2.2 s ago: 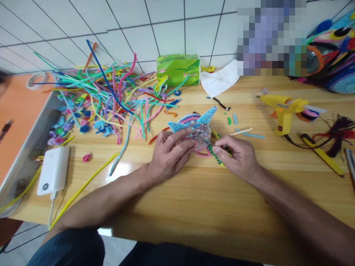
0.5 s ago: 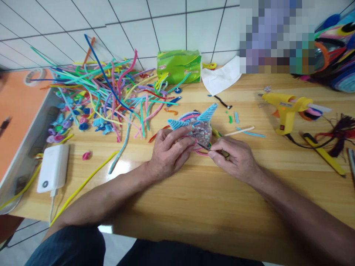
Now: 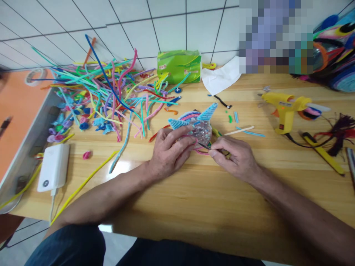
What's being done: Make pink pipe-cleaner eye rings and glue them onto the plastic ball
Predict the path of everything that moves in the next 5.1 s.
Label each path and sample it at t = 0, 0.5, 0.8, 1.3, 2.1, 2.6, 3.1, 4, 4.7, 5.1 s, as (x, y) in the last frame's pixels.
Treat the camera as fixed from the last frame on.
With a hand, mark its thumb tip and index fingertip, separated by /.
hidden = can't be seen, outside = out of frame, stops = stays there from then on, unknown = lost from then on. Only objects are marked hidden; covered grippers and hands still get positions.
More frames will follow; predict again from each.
clear plastic ball with blue fins and pipe-cleaner trim: (198, 131) (198, 130) (199, 130) (198, 131) (195, 133) (194, 132) (195, 130) (196, 133) (198, 132) (189, 130)
small metal scissors: (215, 151) (214, 149) (215, 149) (214, 150) (256, 141) (256, 158) stops
left hand: (190, 145)/(195, 141) (190, 145)/(194, 140) (190, 145)/(194, 140) (190, 145)/(194, 141) (190, 145)/(194, 139) (191, 141)/(195, 134) (188, 142)/(191, 136) (191, 145)/(192, 138) (190, 146)/(195, 139) (171, 135)/(173, 127)
right hand: (209, 149)/(211, 156) (209, 148)/(210, 156) (209, 148)/(211, 155) (210, 149)/(212, 156) (254, 133)/(253, 130) (205, 140)/(214, 126) (195, 149)/(209, 122) (196, 148)/(206, 133) (192, 140)/(207, 119) (191, 139)/(205, 120)

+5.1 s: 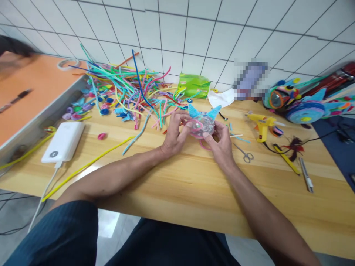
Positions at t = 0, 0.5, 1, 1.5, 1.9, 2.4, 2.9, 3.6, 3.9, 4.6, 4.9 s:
clear plastic ball with blue fins and pipe-cleaner trim: (202, 126) (199, 120) (202, 122) (208, 126) (208, 126) (209, 126) (209, 128) stops
left hand: (191, 124)/(192, 120) (190, 121)/(187, 115) (200, 127)/(192, 116) (198, 126)/(198, 124) (200, 127)/(197, 128) (201, 128)/(197, 130) (202, 129)/(197, 125) (204, 130)/(199, 121) stops
right hand: (202, 133)/(211, 122) (201, 134)/(210, 124) (205, 132)/(212, 123) (217, 131)/(218, 124) (216, 131)/(219, 124) (215, 132)/(218, 125) (216, 133)/(220, 123) stops

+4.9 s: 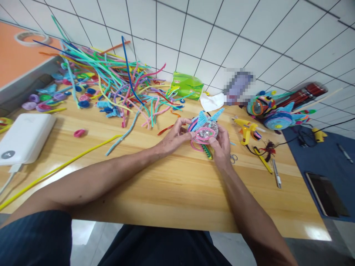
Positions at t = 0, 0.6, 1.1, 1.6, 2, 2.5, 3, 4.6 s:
clear plastic ball with blue fins and pipe-cleaner trim: (204, 130) (204, 129) (204, 130) (200, 132) (197, 131) (195, 131) stops
left hand: (197, 134)/(191, 125) (197, 133)/(192, 123) (198, 133)/(193, 123) (198, 137)/(197, 119) (198, 132)/(195, 117) (197, 137)/(192, 120) (198, 140)/(193, 121) (198, 142)/(194, 120)
right hand: (209, 137)/(213, 124) (205, 138)/(211, 124) (203, 139)/(210, 124) (205, 140)/(205, 126) (206, 139)/(216, 125) (200, 141)/(200, 128) (200, 141)/(200, 131) (202, 140)/(200, 133)

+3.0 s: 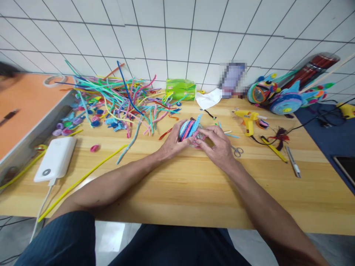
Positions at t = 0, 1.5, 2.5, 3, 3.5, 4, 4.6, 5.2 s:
yellow hot glue gun: (247, 117) (247, 117) (247, 116) (224, 149) (216, 149) stops
right hand: (197, 139)/(195, 129) (199, 138)/(196, 131) (241, 121)/(242, 122) (219, 152)/(219, 150) (217, 152)/(212, 147) stops

